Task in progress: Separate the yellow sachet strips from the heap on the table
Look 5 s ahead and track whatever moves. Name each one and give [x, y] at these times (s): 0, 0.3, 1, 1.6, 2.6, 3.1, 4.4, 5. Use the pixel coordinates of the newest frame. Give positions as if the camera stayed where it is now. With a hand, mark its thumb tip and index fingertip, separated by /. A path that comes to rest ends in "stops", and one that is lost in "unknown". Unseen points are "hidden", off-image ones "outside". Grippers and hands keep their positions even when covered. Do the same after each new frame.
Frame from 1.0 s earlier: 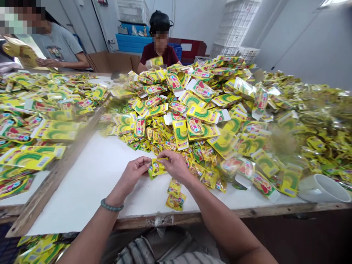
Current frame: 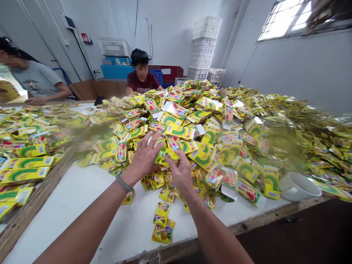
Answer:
yellow printed carton: [182, 145] [179, 147] [138, 191] [136, 203] [130, 208] hidden hidden hidden
bunch of yellow sachets: [167, 156] [172, 155] [157, 175] [144, 181] hidden hidden hidden hidden
small yellow sachet: hidden hidden hidden hidden hidden hidden [132, 189] [135, 227]
bunch of yellow sachets: hidden hidden hidden hidden hidden hidden [142, 180] [138, 189]
left hand: [153, 156]/[164, 145] [154, 155]/[163, 151] [138, 188]/[140, 185] [143, 195]/[146, 184] [141, 197]/[143, 191] unknown
right hand: [167, 158]/[169, 154] [171, 154]/[174, 150] [157, 177]/[153, 173] [145, 183]/[139, 173] [136, 193]/[134, 183] [137, 204]/[121, 193] [138, 183]/[144, 185] [135, 194]/[139, 195]

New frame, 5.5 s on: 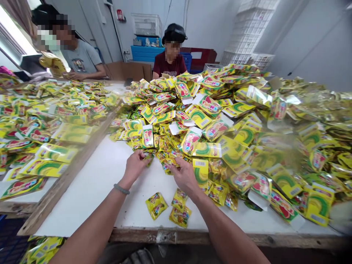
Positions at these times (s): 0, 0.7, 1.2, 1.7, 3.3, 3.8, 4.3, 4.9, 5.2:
yellow printed carton: [147, 136] [147, 136] [148, 137] [151, 162] [145, 185] hidden hidden hidden hidden
bunch of yellow sachets: [169, 166] [160, 173] [166, 164] [180, 156] [156, 172] hidden hidden hidden hidden
bunch of green and yellow sachets: hidden hidden hidden hidden hidden hidden [145, 157] [159, 172] [166, 166]
left hand: [153, 158]/[145, 159] [158, 168]/[158, 167] [149, 140]/[145, 137] [155, 162]/[150, 159] [156, 173]/[155, 170] [125, 150]/[127, 143] [141, 160]/[147, 156] [156, 169]/[153, 169] [155, 158]/[149, 158]
right hand: [168, 163]/[175, 171] [162, 169]/[170, 174] [166, 165]/[167, 167] [176, 156]/[176, 152] [155, 175]/[156, 166] [156, 174]/[152, 173] [161, 171]/[155, 165] [161, 171]/[162, 165] [166, 166]/[165, 161]

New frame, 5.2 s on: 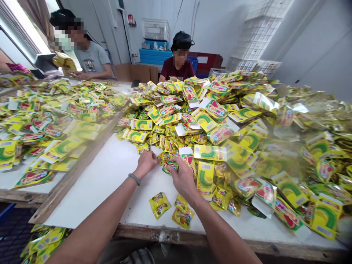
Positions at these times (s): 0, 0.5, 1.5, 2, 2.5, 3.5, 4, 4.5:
yellow printed carton: [188, 161] [188, 161] [187, 174] [158, 181] [157, 180] [133, 171] hidden hidden
bunch of green and yellow sachets: [170, 166] [163, 175] [192, 154] [179, 165] [173, 172] hidden hidden hidden
left hand: [159, 158]/[153, 157] [159, 179]/[155, 167] [188, 179]/[177, 180] [160, 177]/[156, 172] [162, 178]/[158, 174] [139, 163]/[136, 166] [133, 112]/[132, 114] [147, 118]/[145, 120]
right hand: [170, 166]/[169, 162] [164, 172]/[167, 163] [190, 152]/[193, 149] [176, 165]/[176, 164] [172, 173]/[172, 173] [167, 168]/[169, 159] [168, 170]/[166, 171] [169, 171]/[166, 170]

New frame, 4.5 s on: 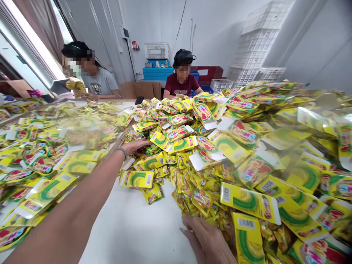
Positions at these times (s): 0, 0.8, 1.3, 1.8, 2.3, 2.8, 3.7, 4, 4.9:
yellow printed carton: [150, 162] [150, 162] [150, 162] [150, 162] [155, 191] [160, 224] [174, 249] [169, 227] [173, 236]
bunch of green and yellow sachets: hidden [147, 185] [159, 211] [148, 207] [182, 236] [202, 220] [190, 238] [198, 225] [208, 219]
left hand: [153, 142]/[150, 144] [159, 188]/[152, 185] [167, 215]/[162, 203] [158, 208]/[153, 196] [187, 239]/[173, 231] [174, 251]/[176, 238] [186, 263]/[178, 254] [180, 245]/[167, 213] [176, 260]/[164, 218]
right hand: [188, 229]/[183, 226] [187, 225]/[183, 223] [172, 233]/[169, 214] [190, 213]/[187, 212] [186, 243]/[183, 231] [199, 219]/[204, 225] [181, 256]/[178, 243] [189, 233]/[187, 224] [199, 225]/[194, 210]

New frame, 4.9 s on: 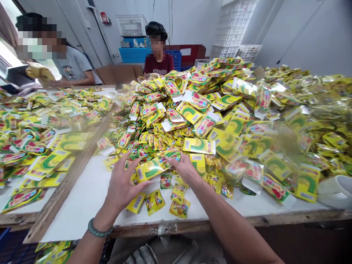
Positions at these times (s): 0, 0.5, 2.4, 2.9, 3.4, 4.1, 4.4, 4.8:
yellow printed carton: [150, 169] [151, 174] [105, 159] hidden hidden hidden hidden hidden
small yellow sachet: [155, 202] [155, 202] [155, 202] [157, 201] [152, 179] hidden hidden hidden
bunch of green and yellow sachets: hidden hidden hidden [166, 174] [159, 174] [157, 172] [160, 169] [162, 167]
left hand: [151, 179]/[144, 161] [153, 173]/[154, 167] [113, 157]/[111, 153] [158, 196]/[154, 191] [157, 170]/[151, 170] [157, 167]/[152, 166] [159, 165]/[154, 165] [158, 162]/[154, 165]
right hand: [164, 158]/[164, 155] [166, 157]/[167, 153] [163, 171]/[163, 166] [162, 176]/[162, 171] [157, 172]/[160, 166] [157, 167]/[167, 174] [160, 167]/[164, 167] [163, 164]/[166, 164]

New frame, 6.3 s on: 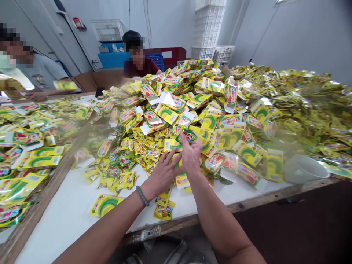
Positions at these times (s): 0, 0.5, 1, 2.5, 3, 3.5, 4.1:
yellow printed carton: [181, 176] [140, 171] [137, 181] [135, 184] [134, 190] hidden hidden
bunch of green and yellow sachets: [188, 136] [156, 153] [150, 163] hidden hidden hidden hidden
left hand: [173, 173]/[184, 169] [141, 173]/[141, 171] [140, 176]/[141, 172] [138, 179]/[140, 173] [140, 180]/[143, 178] [99, 167]/[92, 166] [128, 172]/[125, 171]
right hand: [181, 132]/[182, 131] [154, 154]/[153, 148] [147, 167]/[146, 161] [147, 172]/[144, 166] [138, 171]/[140, 166] [128, 188]/[117, 178] [133, 172]/[135, 168]

